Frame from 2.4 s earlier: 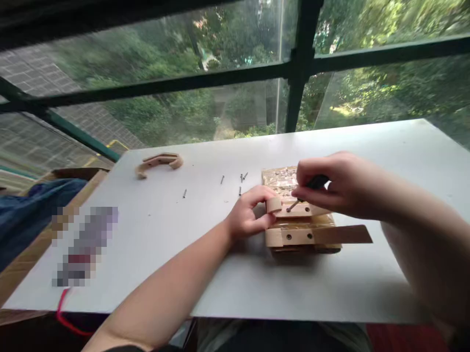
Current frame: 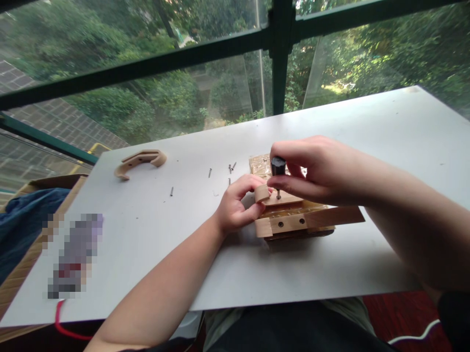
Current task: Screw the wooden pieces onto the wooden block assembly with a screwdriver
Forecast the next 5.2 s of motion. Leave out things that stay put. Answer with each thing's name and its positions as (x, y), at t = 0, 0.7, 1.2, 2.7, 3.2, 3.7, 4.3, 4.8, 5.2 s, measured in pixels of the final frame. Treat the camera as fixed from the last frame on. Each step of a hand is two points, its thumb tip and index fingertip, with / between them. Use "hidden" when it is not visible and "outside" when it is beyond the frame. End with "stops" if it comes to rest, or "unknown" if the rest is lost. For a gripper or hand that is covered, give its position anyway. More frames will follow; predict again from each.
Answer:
right hand: (267, 182)/(288, 177) (273, 182)/(264, 180) (286, 182)/(271, 178) (275, 178)/(267, 171) stops

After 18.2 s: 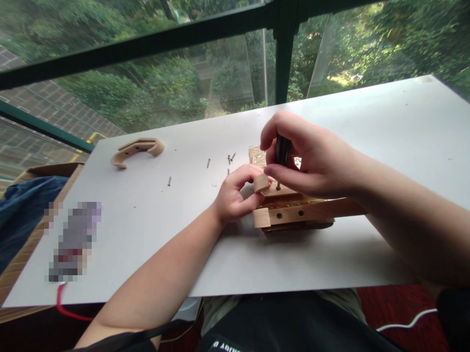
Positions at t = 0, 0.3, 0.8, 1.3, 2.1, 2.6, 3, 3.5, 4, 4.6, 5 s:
right hand: (270, 171)/(266, 153) (271, 168)/(267, 151) (271, 167)/(268, 151) (270, 167)/(269, 150) (270, 170)/(269, 151) (271, 171)/(270, 150) (270, 170)/(271, 150) (270, 170)/(271, 150) (269, 170)/(270, 150) (269, 166)/(270, 148) (268, 164)/(271, 143)

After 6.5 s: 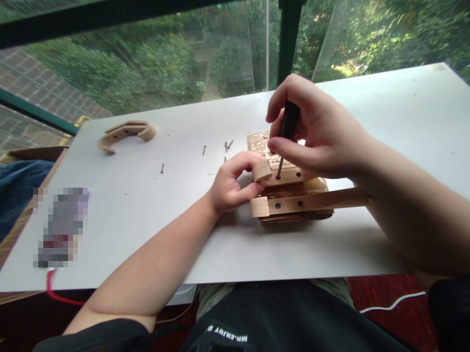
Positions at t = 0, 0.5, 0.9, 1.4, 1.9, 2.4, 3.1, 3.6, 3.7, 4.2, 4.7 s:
black-handled screwdriver: (287, 133) (286, 134) (285, 137) (291, 141) (284, 146) (284, 139) (290, 140) (290, 142) (288, 143) (291, 148) hidden
right hand: (272, 147)/(273, 124) (293, 155)/(275, 126) (292, 147)/(260, 122) (280, 153)/(284, 139) (287, 162)/(265, 142) (285, 158)/(253, 132) (283, 155)/(277, 139) (276, 160)/(274, 143) (277, 162)/(266, 141) (295, 160)/(280, 151) unknown

